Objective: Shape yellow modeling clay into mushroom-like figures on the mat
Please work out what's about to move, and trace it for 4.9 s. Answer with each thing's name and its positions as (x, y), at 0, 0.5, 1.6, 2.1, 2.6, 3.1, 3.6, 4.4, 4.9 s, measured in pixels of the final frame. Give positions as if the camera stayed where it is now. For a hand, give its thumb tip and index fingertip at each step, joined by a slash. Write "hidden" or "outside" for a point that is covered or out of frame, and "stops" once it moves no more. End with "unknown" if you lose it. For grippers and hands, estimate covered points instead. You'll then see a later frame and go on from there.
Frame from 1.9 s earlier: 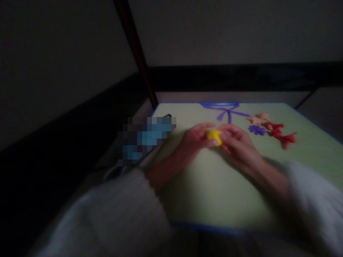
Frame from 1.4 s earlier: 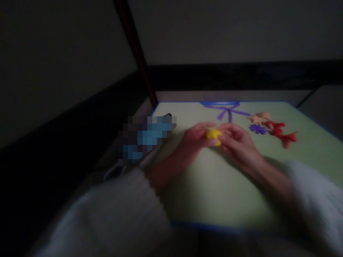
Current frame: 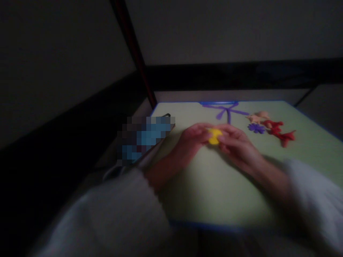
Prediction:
right hand: (217, 138)/(216, 130) (218, 138)/(216, 129) (213, 143)/(213, 128) (211, 145)/(209, 129) (211, 142)/(209, 127) (209, 144)/(208, 131) (209, 145)/(208, 133) (209, 144)/(211, 133) (211, 141)/(208, 133)

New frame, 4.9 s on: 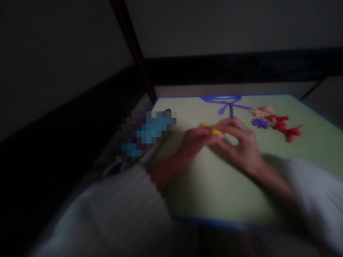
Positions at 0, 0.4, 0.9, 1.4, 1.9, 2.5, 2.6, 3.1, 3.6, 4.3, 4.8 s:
left hand: (220, 136)/(219, 140) (216, 132)/(217, 137) (217, 133)/(217, 138) (218, 135)/(217, 140) (218, 136)/(217, 139) (219, 135)/(218, 138) (218, 135)/(217, 140) (219, 136)/(217, 141) (216, 131)/(216, 138) (214, 130)/(212, 138) (218, 133)/(218, 137)

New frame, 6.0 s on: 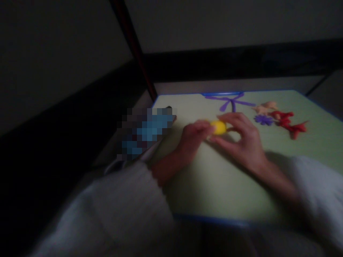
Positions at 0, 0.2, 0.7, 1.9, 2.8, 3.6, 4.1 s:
large yellow clay piece (mushroom cap): (218, 127) (219, 129) (217, 131) (216, 129) (217, 130) (222, 128) (222, 135)
left hand: (214, 129)/(214, 134) (215, 128)/(215, 134) (217, 129)/(215, 135) (221, 134)/(219, 138) (221, 134)/(217, 140) (227, 158)/(222, 149) unknown
right hand: (212, 138)/(214, 121) (214, 135)/(214, 122) (213, 137)/(212, 126) (213, 136)/(212, 125) (212, 138)/(211, 123) (223, 136)/(214, 119) (218, 123)/(210, 134)

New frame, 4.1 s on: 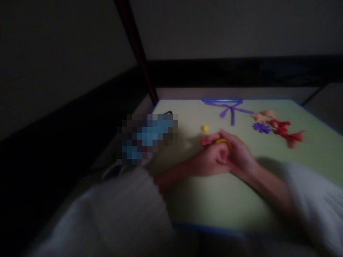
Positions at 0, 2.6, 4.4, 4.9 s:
large yellow clay piece (mushroom cap): (222, 142) (217, 151) (231, 147) (226, 147)
right hand: (218, 130)/(210, 141) (214, 133)/(205, 130) (224, 127)/(218, 129) (224, 124)/(217, 127)

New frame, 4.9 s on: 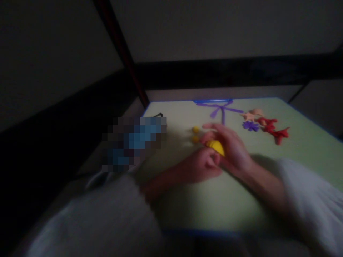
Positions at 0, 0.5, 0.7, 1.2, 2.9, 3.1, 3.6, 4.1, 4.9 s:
large yellow clay piece (mushroom cap): (216, 147) (210, 149) (218, 145) (212, 147) (208, 135) (211, 130) (209, 132) (209, 133) (197, 143)
right hand: (212, 124)/(206, 127) (206, 128)/(197, 134) (216, 119)/(204, 133) (213, 121)/(203, 133) (211, 139)/(212, 119) (215, 134)/(214, 120) (214, 135)/(214, 118) (213, 136)/(212, 121) (199, 150)/(199, 137)

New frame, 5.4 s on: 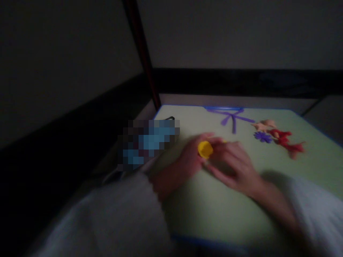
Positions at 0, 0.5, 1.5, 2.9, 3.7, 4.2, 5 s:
large yellow clay piece (mushroom cap): (205, 149) (209, 151) (215, 153) (204, 152) (211, 153) (216, 154) (205, 152)
right hand: (211, 163)/(209, 159) (209, 166)/(214, 173) (209, 169)/(209, 173) (207, 178)/(211, 181) (208, 179)/(210, 182) (208, 174)/(225, 175) (204, 173)/(210, 174)

